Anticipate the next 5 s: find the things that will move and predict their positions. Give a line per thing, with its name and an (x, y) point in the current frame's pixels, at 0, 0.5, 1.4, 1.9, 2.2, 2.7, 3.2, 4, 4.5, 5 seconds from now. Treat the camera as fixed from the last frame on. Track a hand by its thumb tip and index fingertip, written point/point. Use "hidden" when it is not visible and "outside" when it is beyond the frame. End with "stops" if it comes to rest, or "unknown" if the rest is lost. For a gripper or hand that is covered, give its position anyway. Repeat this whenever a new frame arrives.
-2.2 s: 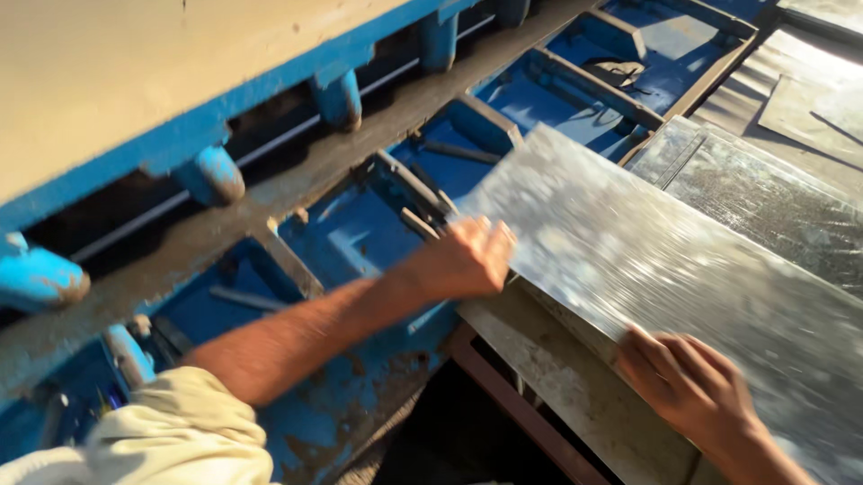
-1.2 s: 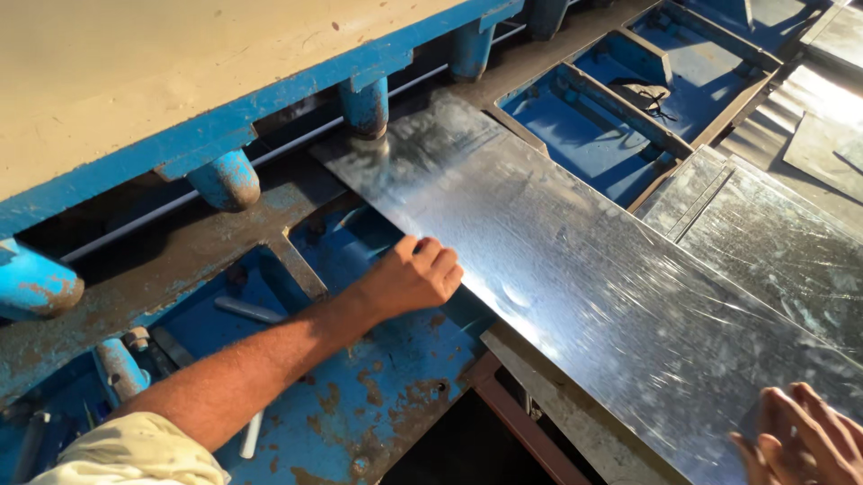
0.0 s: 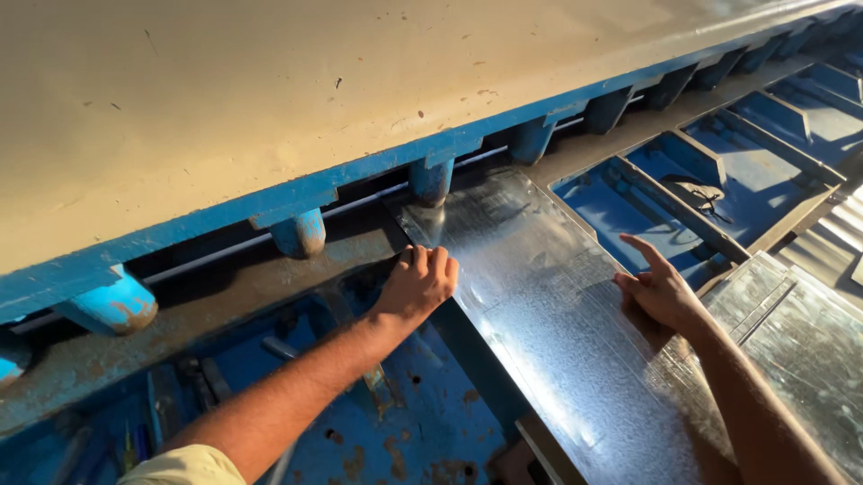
long galvanized metal sheet: (566, 330) (551, 318) (550, 321) (549, 326) (545, 324) (544, 322) (545, 323) (549, 325) (554, 316) (554, 317)
left hand: (435, 258)/(433, 265) (428, 261)/(427, 238) (417, 255)/(425, 232) (423, 249)/(422, 231) (419, 252)/(424, 231) stops
right hand: (614, 276)/(621, 238) (589, 248)/(607, 223) (586, 237)/(583, 223) (585, 239)/(581, 227) (582, 237)/(578, 228) (582, 239)/(579, 228) (582, 238)/(578, 227) (581, 236)/(578, 224) (589, 238)/(588, 225) (588, 236)/(585, 223)

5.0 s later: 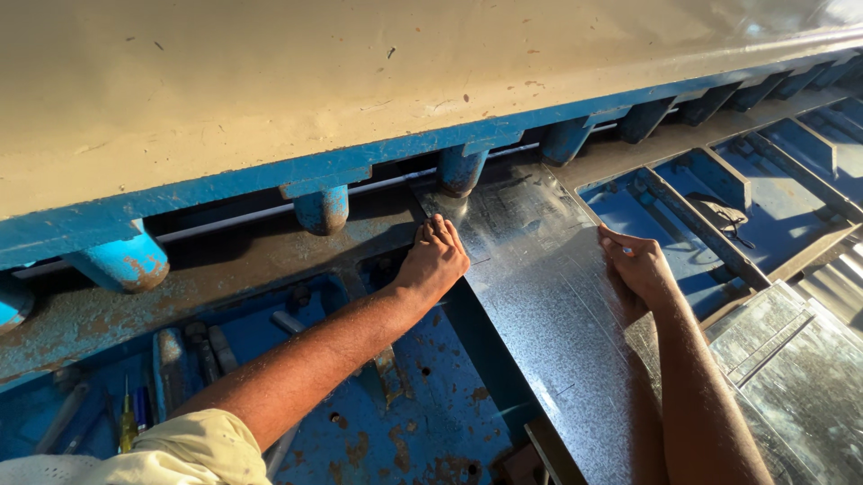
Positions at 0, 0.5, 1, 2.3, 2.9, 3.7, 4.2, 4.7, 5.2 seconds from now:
long galvanized metal sheet: (564, 319) (559, 321) (559, 321) (564, 318) (566, 313) (562, 315) (591, 326) (583, 320) (567, 318)
left hand: (428, 240)/(445, 219) (432, 240)/(443, 219) (431, 238)/(443, 218) (442, 243)/(446, 226) (444, 232)/(446, 220) (457, 241)/(451, 223) (497, 308)/(507, 304) (483, 261)/(492, 250) (484, 271)/(477, 273)
right hand: (604, 241)/(602, 228) (599, 241)/(597, 228) (601, 241)/(597, 229) (602, 241)/(600, 228) (606, 240)/(604, 227) (609, 239)/(619, 207) (651, 250)/(656, 230) (631, 260)/(661, 218) (625, 279)/(629, 257)

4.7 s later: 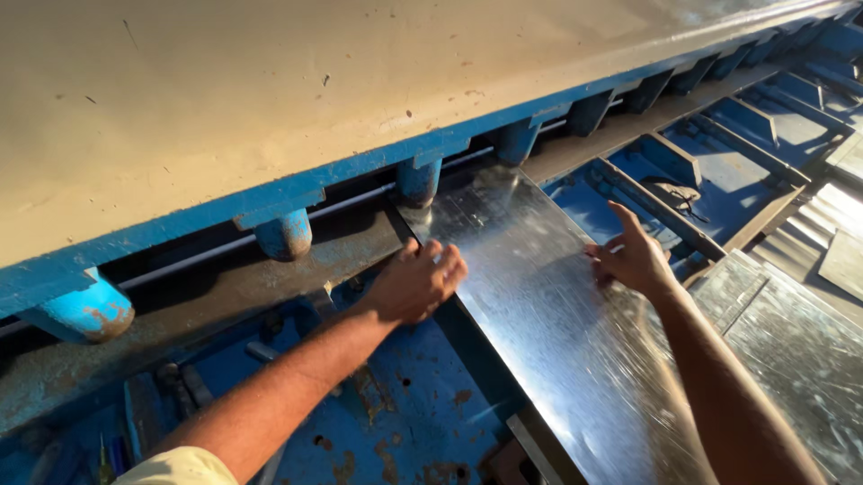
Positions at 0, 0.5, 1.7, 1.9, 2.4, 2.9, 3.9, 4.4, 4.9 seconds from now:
long galvanized metal sheet: (553, 317) (539, 316) (530, 317) (529, 317) (524, 318) (524, 319) (528, 316) (533, 310) (534, 312)
left hand: (446, 272)/(453, 260) (450, 282)/(443, 285) (401, 258)/(412, 258) (402, 258)/(410, 258) (399, 258)/(409, 260) (404, 260)/(411, 261) (407, 257)/(412, 259) (398, 247)/(409, 253) (402, 253)/(410, 252)
right hand: (593, 251)/(617, 207) (590, 270)/(593, 248) (571, 248)/(567, 233) stops

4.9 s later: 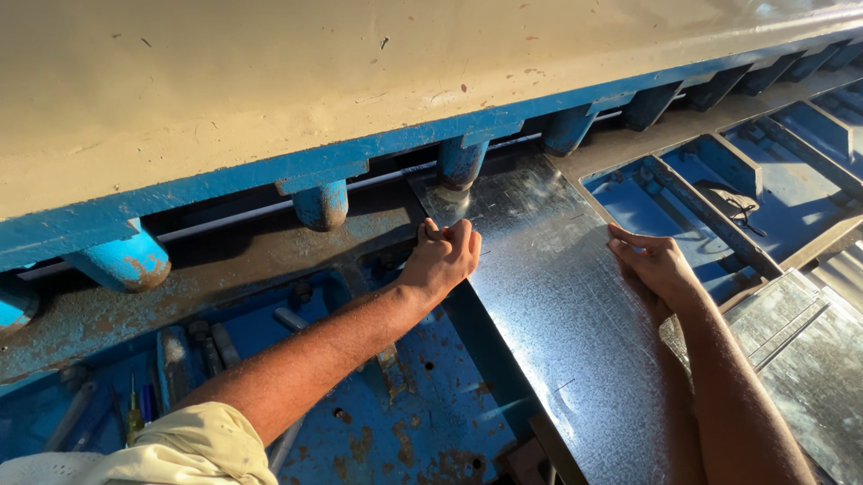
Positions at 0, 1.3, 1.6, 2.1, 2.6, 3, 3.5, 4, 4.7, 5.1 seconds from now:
long galvanized metal sheet: (566, 310) (559, 314) (563, 314) (564, 305) (561, 306) (562, 310) (577, 323) (574, 320) (552, 293) (544, 287)
left hand: (439, 233)/(447, 232) (438, 234)/(445, 240) (442, 230)/(447, 244) (462, 240)/(454, 251) (462, 243)/(455, 253) (461, 241)/(454, 254) (462, 241)/(454, 248) (506, 286)/(505, 278) (480, 261)/(474, 252) (474, 252)/(465, 251)
right hand: (614, 247)/(613, 230) (611, 247)/(609, 231) (613, 249)/(611, 230) (612, 243)/(610, 228) (612, 241)/(609, 232) (611, 242)/(608, 229) (652, 247)/(679, 209) (644, 277)/(667, 238) (619, 267)/(641, 239) (661, 399)/(647, 303)

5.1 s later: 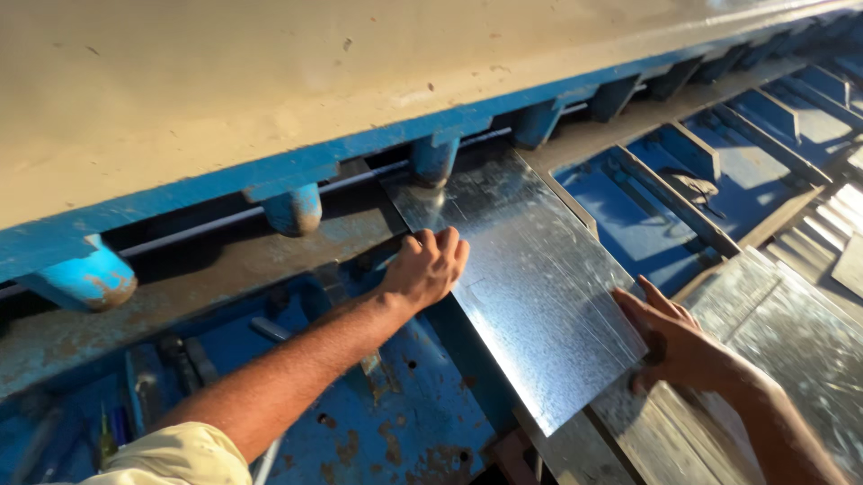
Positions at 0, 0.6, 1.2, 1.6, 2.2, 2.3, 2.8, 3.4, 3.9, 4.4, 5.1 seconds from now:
long galvanized metal sheet: (519, 280) (509, 263) (503, 258) (500, 254) (502, 257) (503, 258) (501, 260) (501, 257) (503, 262) (501, 261) (512, 259)
left hand: (450, 250)/(440, 250) (413, 231)/(415, 235) (417, 235)/(416, 226) (407, 228)/(407, 225) (408, 231)/(408, 230) (411, 233)/(409, 234) (404, 228)/(406, 234) (405, 232)/(407, 237) (408, 235)/(410, 237) (414, 232)/(413, 237) (411, 226)/(412, 227)
right hand: (635, 382)/(618, 290) (597, 326)/(593, 253) (585, 321)/(591, 248) (580, 315)/(584, 247) (587, 316)/(588, 249) (587, 317)/(589, 250) (590, 312)/(588, 253) (584, 322)/(590, 254) (587, 320)/(594, 256) stops

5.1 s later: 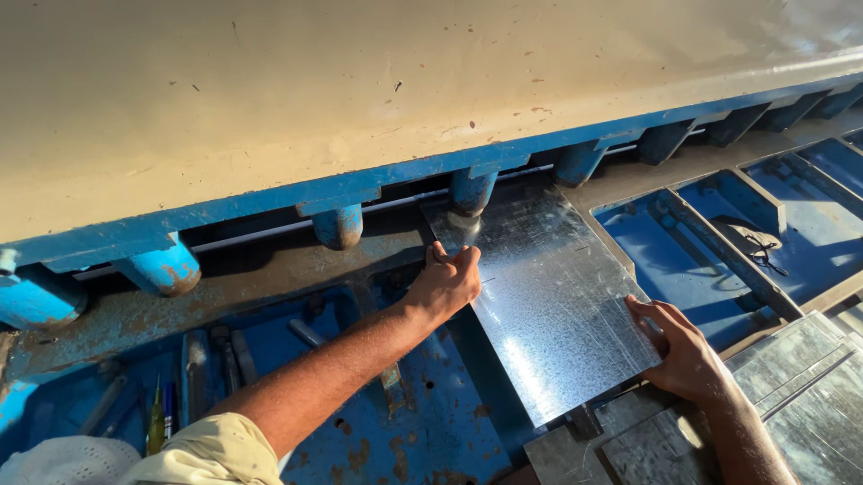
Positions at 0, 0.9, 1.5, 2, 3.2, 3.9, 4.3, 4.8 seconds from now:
long galvanized metal sheet: (542, 294) (541, 300) (537, 296) (530, 294) (536, 282) (512, 226) stops
left hand: (444, 252)/(445, 253) (449, 261)/(448, 265) (471, 270)/(461, 281) (472, 272)/(467, 277) (493, 316)/(509, 297) (473, 275)/(472, 272) (465, 266)/(460, 267) (464, 273)/(457, 267)
right hand: (623, 365)/(627, 294) (630, 367)/(633, 301) (620, 358)/(626, 294) (627, 360)/(625, 296) (635, 349)/(627, 289) (572, 271)/(574, 213) (574, 269)/(583, 219) (571, 262)/(584, 215)

